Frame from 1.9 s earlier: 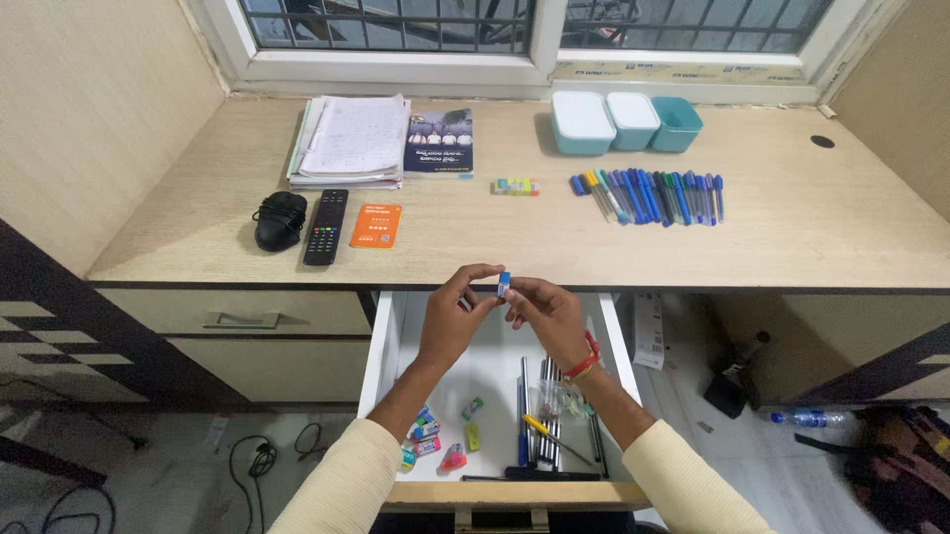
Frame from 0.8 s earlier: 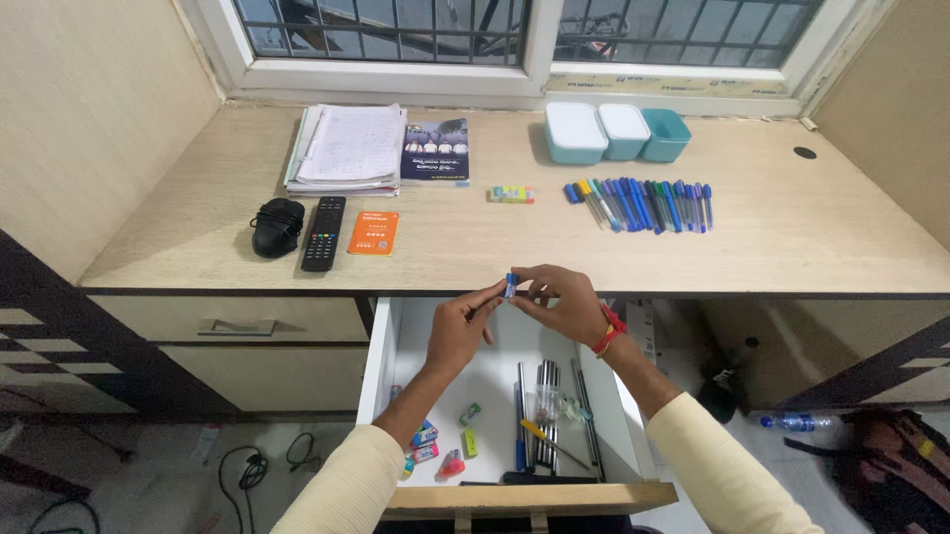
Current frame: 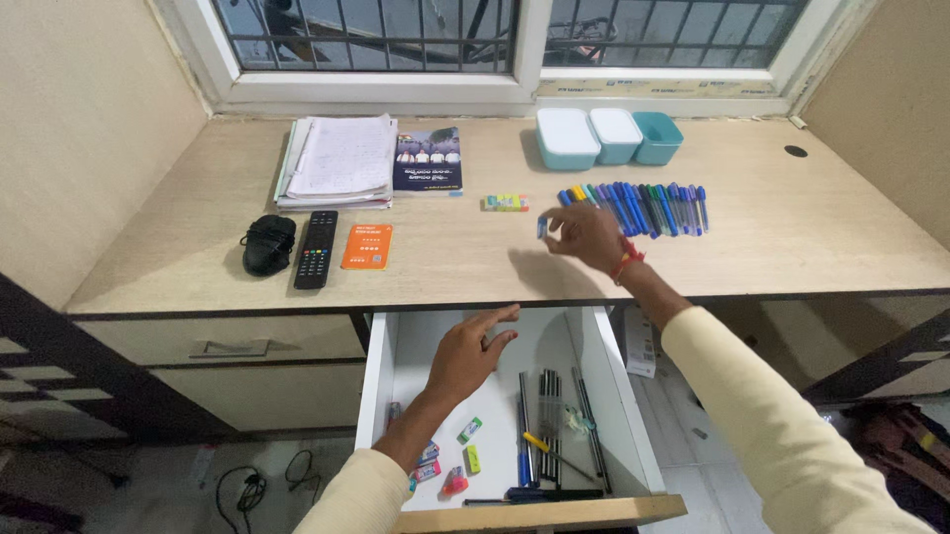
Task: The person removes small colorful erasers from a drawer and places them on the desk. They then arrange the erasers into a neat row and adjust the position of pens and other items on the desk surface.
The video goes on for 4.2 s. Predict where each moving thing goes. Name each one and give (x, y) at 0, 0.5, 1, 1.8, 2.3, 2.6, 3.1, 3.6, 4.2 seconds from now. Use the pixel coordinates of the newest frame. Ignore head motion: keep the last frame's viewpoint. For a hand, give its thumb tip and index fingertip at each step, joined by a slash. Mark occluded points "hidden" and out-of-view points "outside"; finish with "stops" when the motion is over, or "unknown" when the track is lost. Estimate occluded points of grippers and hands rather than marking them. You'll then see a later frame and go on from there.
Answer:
blue eraser in printed sleeve: (543, 227) (541, 196) (534, 199) stops
left hand: (516, 336)/(518, 305) (514, 334)/(517, 315) (514, 332)/(515, 315) (511, 332)/(512, 319) (510, 333)/(511, 318) (507, 334)/(509, 320) (492, 337)/(492, 324) (464, 374)/(462, 362) (433, 456)/(419, 419)
right hand: (546, 240)/(541, 218) (547, 207)/(544, 186) (540, 205)/(538, 189) (541, 202)/(533, 193) (539, 210)/(536, 184) (542, 209)/(538, 184) (531, 246)/(534, 221) (524, 325)/(526, 303) (522, 339)/(524, 320)

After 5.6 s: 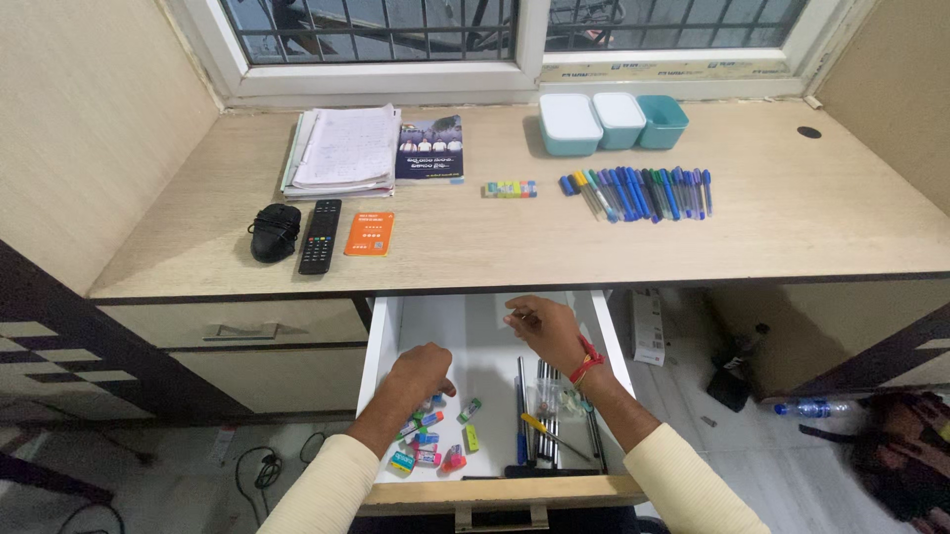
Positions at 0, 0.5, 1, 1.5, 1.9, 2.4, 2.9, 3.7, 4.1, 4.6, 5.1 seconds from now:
blue eraser in printed sleeve: (435, 399) (466, 348) (470, 307) (471, 291) (472, 293) (480, 292) (492, 295) (495, 298) (498, 299) (497, 299) (488, 298)
left hand: (450, 398)/(438, 381) (477, 335)/(458, 347) (467, 292)/(461, 312) (462, 276)/(465, 303) (459, 278)/(464, 303) (469, 284)/(468, 304) (490, 303)/(486, 293) (498, 310)/(492, 299) (485, 298)/(491, 303) (488, 303)/(492, 300) (491, 303)/(493, 301)
right hand: (508, 320)/(510, 307) (508, 320)/(510, 307) (505, 322)/(505, 310) (498, 326)/(497, 312) (492, 324)/(490, 300) (493, 326)/(490, 290) (506, 313)/(497, 282) (498, 321)/(502, 283) (497, 320)/(503, 283) (503, 318)/(499, 279) (492, 322)/(493, 283)

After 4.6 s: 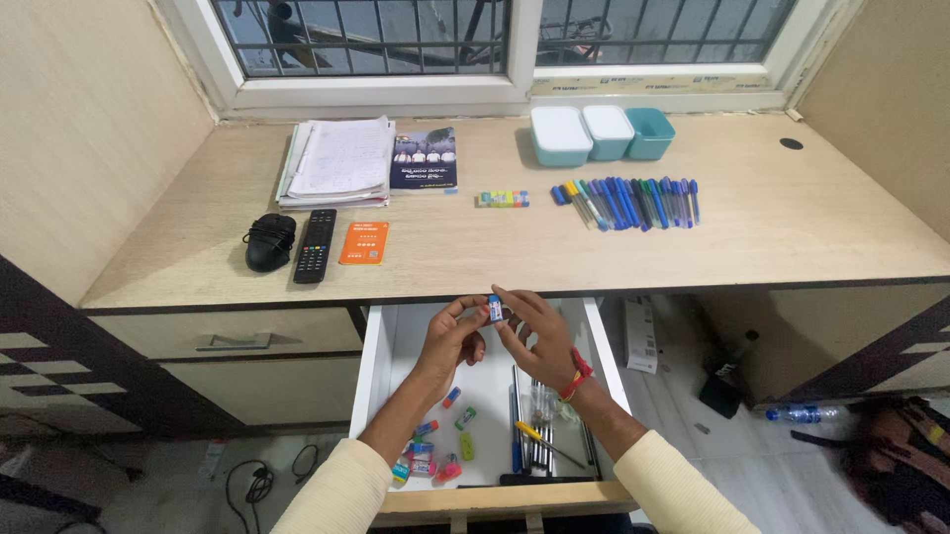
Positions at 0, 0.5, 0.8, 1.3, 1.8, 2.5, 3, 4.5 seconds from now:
blue eraser in printed sleeve: (494, 307) (485, 306) (489, 306) (493, 310) (495, 239) (484, 211) stops
left hand: (485, 310)/(489, 308) (489, 311)/(490, 309) (492, 311)/(490, 311) (487, 310)/(494, 310) (474, 303)/(485, 312) (471, 299)/(482, 311) stops
right hand: (500, 325)/(496, 287) (489, 330)/(491, 290) (492, 330)/(493, 294) (500, 330)/(495, 294) (500, 253)/(498, 228) (491, 222)/(486, 203) (487, 218)/(486, 204) (483, 214)/(482, 202)

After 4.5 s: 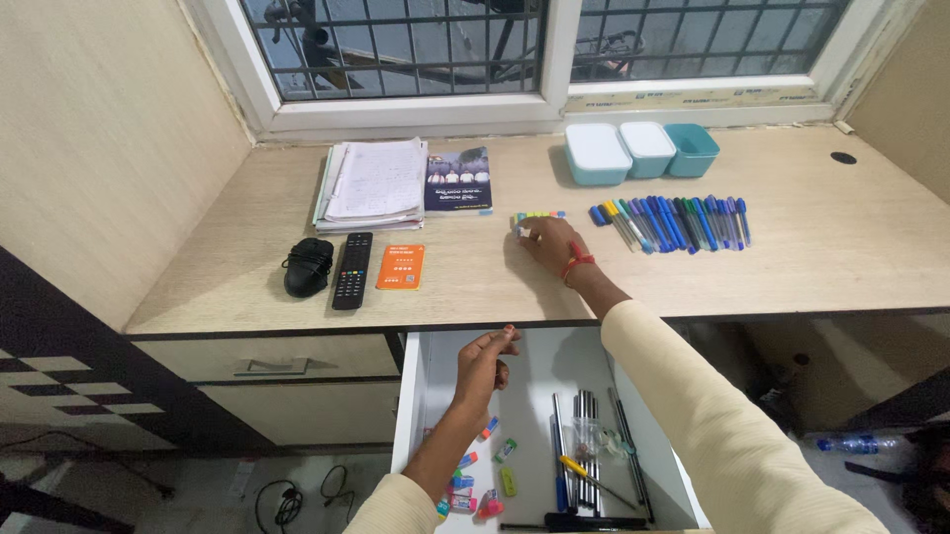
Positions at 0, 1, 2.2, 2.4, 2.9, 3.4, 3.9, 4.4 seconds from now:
green eraser in printed sleeve: hidden hidden hidden hidden hidden (508, 423) (528, 373) (538, 356)
left hand: (509, 330)/(520, 344) (489, 484)/(464, 444) (469, 458)/(473, 443) (468, 462)/(467, 444) (475, 463)/(470, 440) (512, 408)/(508, 410) (520, 361)/(523, 363) (531, 355)/(536, 359)
right hand: (522, 240)/(520, 227) (546, 261)/(549, 242) (539, 375)/(538, 357) (531, 433)/(530, 418) (531, 463)/(529, 453) (532, 460)/(528, 447) (532, 408)/(533, 391) (543, 385)/(545, 350)

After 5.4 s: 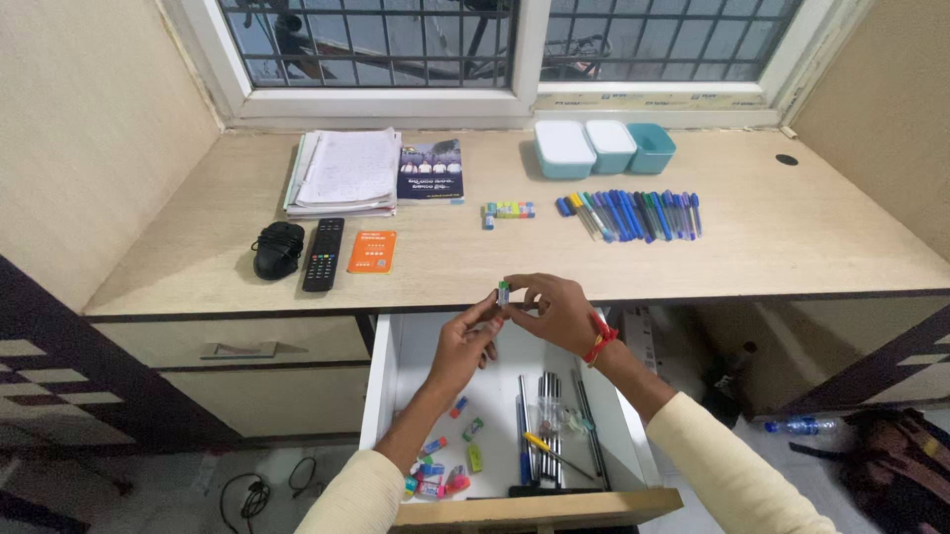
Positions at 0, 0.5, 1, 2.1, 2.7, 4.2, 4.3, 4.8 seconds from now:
green eraser in printed sleeve: (503, 294) (508, 221) (496, 218) (496, 217) (495, 218) (502, 225) stops
left hand: (500, 321)/(496, 294) (510, 338)/(516, 319) (509, 335)/(515, 332) (508, 334)/(516, 331) (509, 336)/(515, 334) (464, 396)/(456, 381) (458, 408)/(451, 393) (456, 436)/(446, 406)
right hand: (507, 314)/(508, 282) (509, 233)/(510, 213) (503, 227)/(501, 211) (501, 225)/(497, 210) (502, 225)/(502, 208) (523, 351)/(514, 329) (522, 354)/(513, 332) (512, 367)/(504, 349)

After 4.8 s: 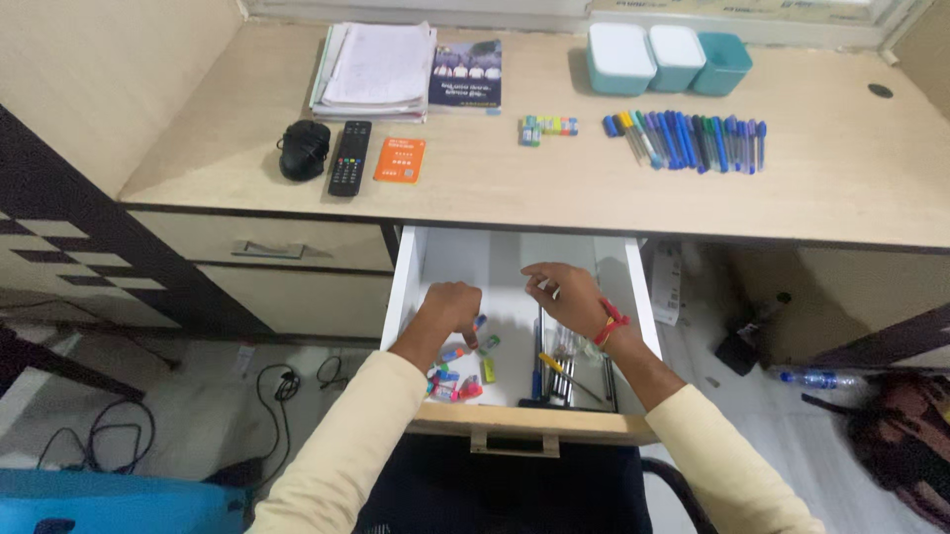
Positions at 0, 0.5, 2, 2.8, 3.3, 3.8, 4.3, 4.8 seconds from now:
orange eraser in blue sleeve: (478, 323) (481, 324) (518, 256) (528, 253) (532, 249) (530, 255) (543, 218) (552, 141)
left hand: (469, 351)/(462, 323) (468, 333)/(468, 316) (519, 262)/(523, 251) (528, 253)/(526, 253) (525, 249)/(530, 244) (524, 251)/(528, 252) (517, 247)/(523, 253) (511, 242)/(518, 252)
right hand: (532, 290)/(525, 272) (531, 292)/(521, 274) (531, 284)/(530, 257) (528, 274)/(535, 244) (538, 268)/(541, 238) (529, 274)/(536, 240) (547, 235)/(550, 206) (555, 151)/(557, 135)

